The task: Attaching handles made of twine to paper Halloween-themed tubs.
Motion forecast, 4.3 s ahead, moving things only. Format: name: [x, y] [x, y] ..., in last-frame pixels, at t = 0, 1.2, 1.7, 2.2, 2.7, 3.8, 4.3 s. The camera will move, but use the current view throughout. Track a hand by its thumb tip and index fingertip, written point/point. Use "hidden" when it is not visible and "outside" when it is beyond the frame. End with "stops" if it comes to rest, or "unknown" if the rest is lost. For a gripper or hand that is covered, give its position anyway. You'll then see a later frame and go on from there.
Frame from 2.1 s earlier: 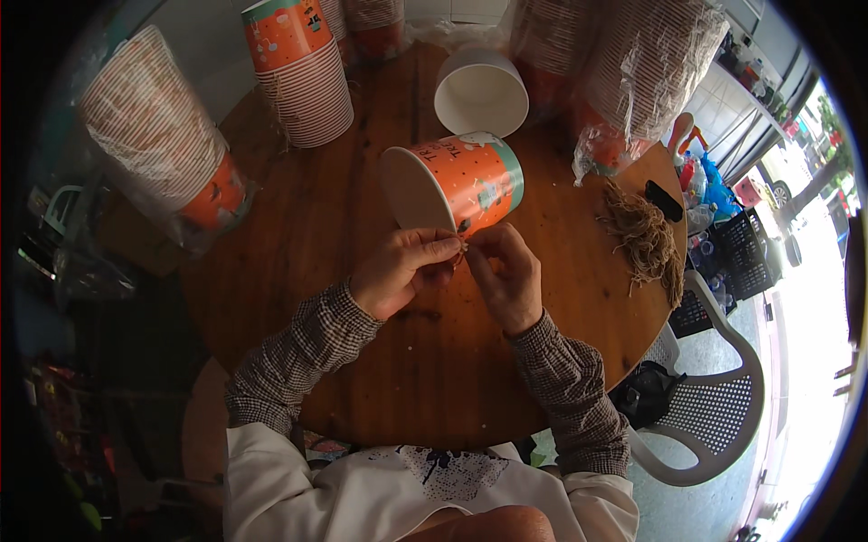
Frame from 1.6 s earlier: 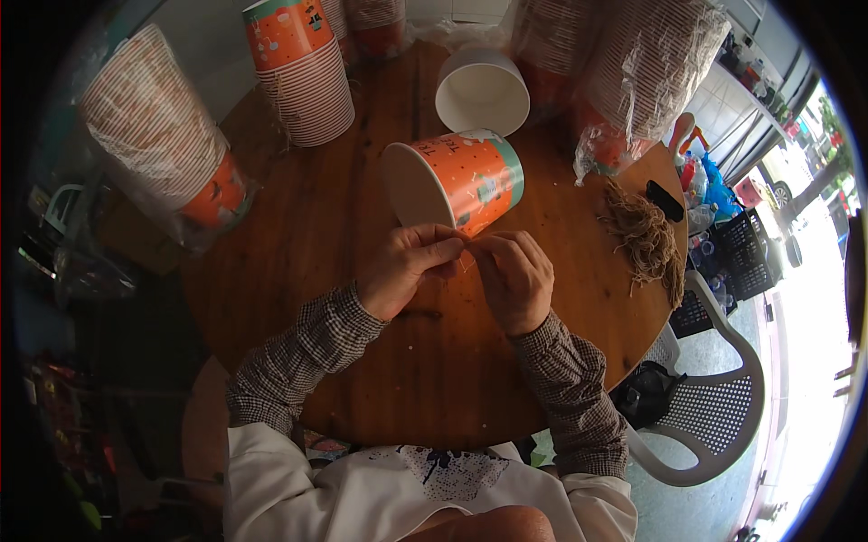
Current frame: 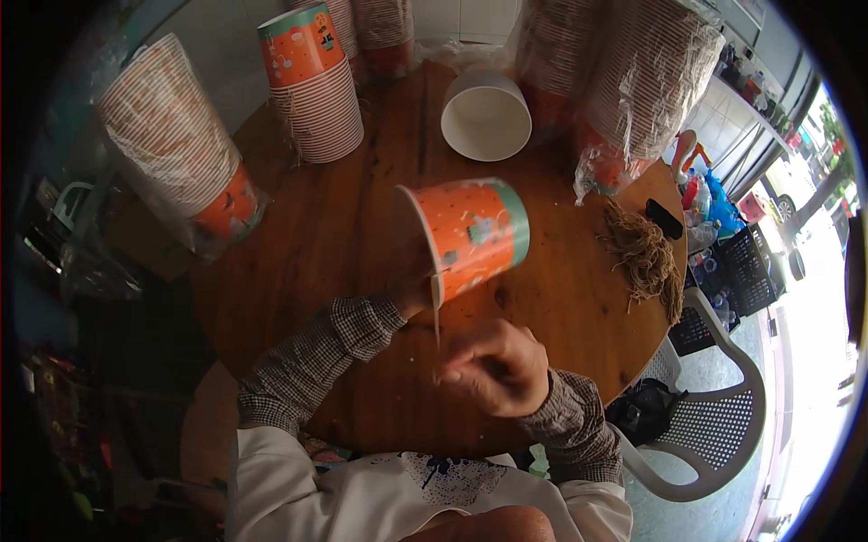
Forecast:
orange Halloween paper tub: [468, 234] [469, 297] [465, 267] [465, 233] [457, 205] stops
strand of twine: [437, 325] [513, 204] [486, 188] [517, 131] [485, 169] [465, 184] [459, 181]
left hand: [451, 247]/[463, 237] [434, 227]/[453, 203] [467, 204]/[467, 190] [443, 173]/[446, 165] [481, 187]/[491, 169] [466, 198]/[457, 195] [425, 153]/[437, 192]
right hand: [446, 366]/[448, 349] [590, 194]/[581, 171] [526, 141]/[517, 132] [600, 129]/[586, 104] [540, 143]/[524, 118] [479, 174]/[462, 175] [478, 183]/[475, 181]

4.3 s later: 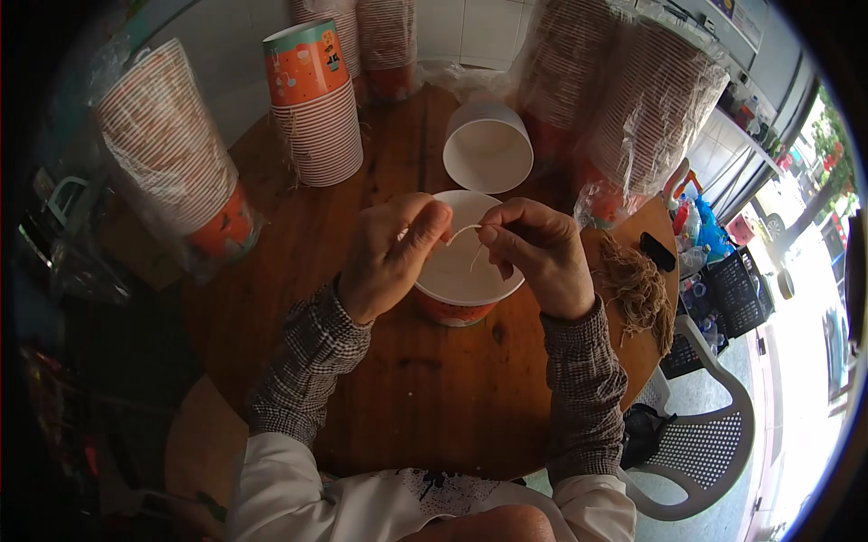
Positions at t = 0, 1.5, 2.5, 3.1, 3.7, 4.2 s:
orange Halloween paper tub: [461, 262] [461, 262] [463, 240] [454, 247] stops
strand of twine: [469, 228] [517, 229] [509, 254] [507, 281] [491, 282] [483, 298]
left hand: [439, 200]/[445, 236] [499, 272]/[499, 244] [444, 279]/[460, 259] [458, 284]/[475, 268] [463, 287]/[480, 272] [463, 284]/[470, 273]
right hand: [487, 229]/[484, 227] [539, 208]/[535, 205] [525, 280]/[519, 280] [539, 284]/[526, 284] [517, 289]/[508, 291] [509, 295]/[503, 294]

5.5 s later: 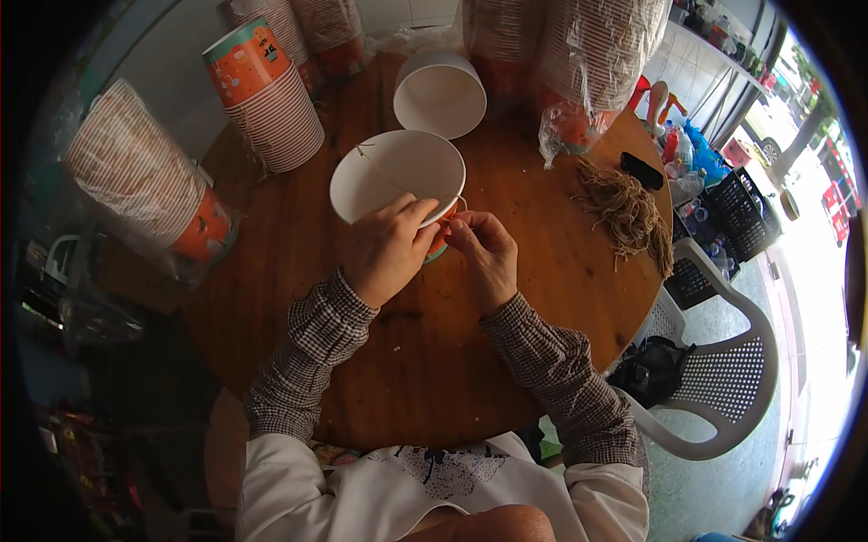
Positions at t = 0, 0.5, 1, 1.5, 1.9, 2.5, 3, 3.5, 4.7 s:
orange Halloween paper tub: [400, 186] [411, 188] [415, 191] [417, 191] [417, 184] [418, 191] [418, 191] [418, 191] [414, 202]
strand of twine: [460, 203] [463, 189] [444, 219] [439, 223] [434, 209] [438, 192] [440, 207] [441, 207] [425, 199]
left hand: [436, 223]/[435, 203] [439, 233]/[429, 226] [436, 234]/[427, 231] [425, 200]/[421, 193] [435, 217]/[432, 208] [441, 224]/[442, 220] [431, 210]/[435, 215] [430, 214]/[432, 215] [423, 210]/[431, 218]
right hand: [458, 222]/[455, 219] [497, 211]/[497, 203] [441, 196]/[442, 187] [436, 221]/[439, 209] [445, 217]/[444, 202] [462, 201]/[462, 188] [456, 211]/[458, 197] [464, 198]/[466, 194] [439, 219]/[440, 209]

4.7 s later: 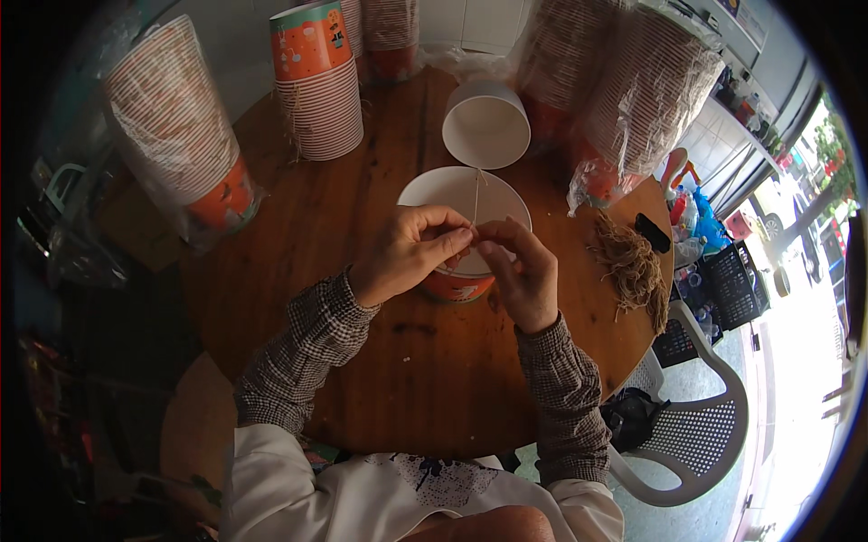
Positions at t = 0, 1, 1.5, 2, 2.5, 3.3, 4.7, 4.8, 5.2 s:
strand of twine: [475, 224] [488, 223] [491, 221] [492, 221] [491, 222] [479, 225] [481, 231] stops
left hand: [473, 234]/[476, 242] [473, 239]/[471, 237] [479, 246]/[475, 245] [475, 241]/[478, 242] [478, 242]/[479, 243] [471, 245]/[478, 251] [482, 249]/[479, 243] stops
right hand: [482, 245]/[485, 236] [492, 243]/[495, 240] [492, 241]/[495, 235] [492, 246]/[491, 236] [491, 249]/[491, 238] [488, 250]/[491, 243] [502, 241]/[502, 237] [504, 242]/[505, 237] [510, 237]/[510, 233]

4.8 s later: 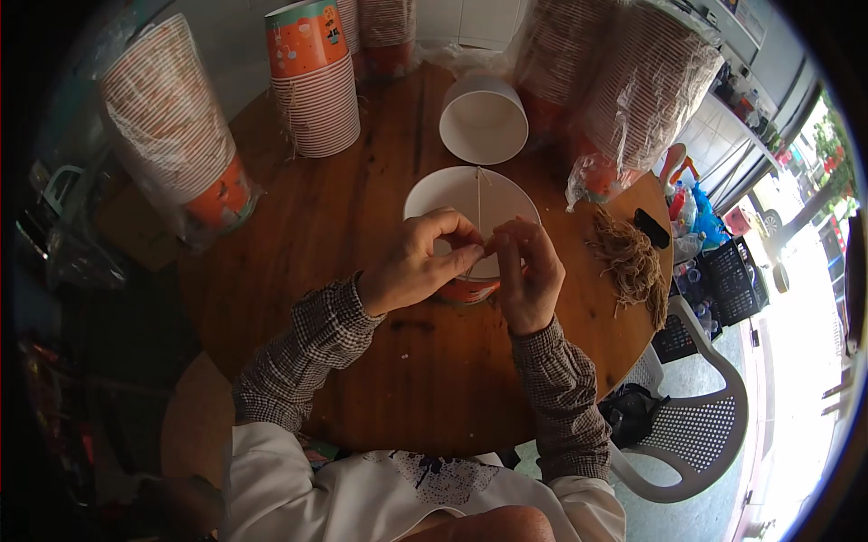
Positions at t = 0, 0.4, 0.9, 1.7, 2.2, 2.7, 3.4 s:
orange Halloween paper tub: [473, 226] [472, 226] [472, 229] [454, 242] [499, 234] [489, 226] [420, 194]
strand of twine: [480, 228] [480, 232] [486, 240] [497, 253] [558, 226] [531, 234] [455, 223]
left hand: [483, 251]/[479, 245] [476, 251]/[471, 246] [473, 269]/[465, 263] [481, 278]/[473, 274] [497, 289]/[497, 285] [481, 269]/[481, 262] [400, 228]/[401, 215]
right hand: [501, 238]/[503, 233] [508, 233]/[508, 229] [514, 230]/[514, 225] [515, 238]/[515, 221] [580, 209]/[583, 203] [574, 207]/[576, 203] [463, 260]/[465, 230]

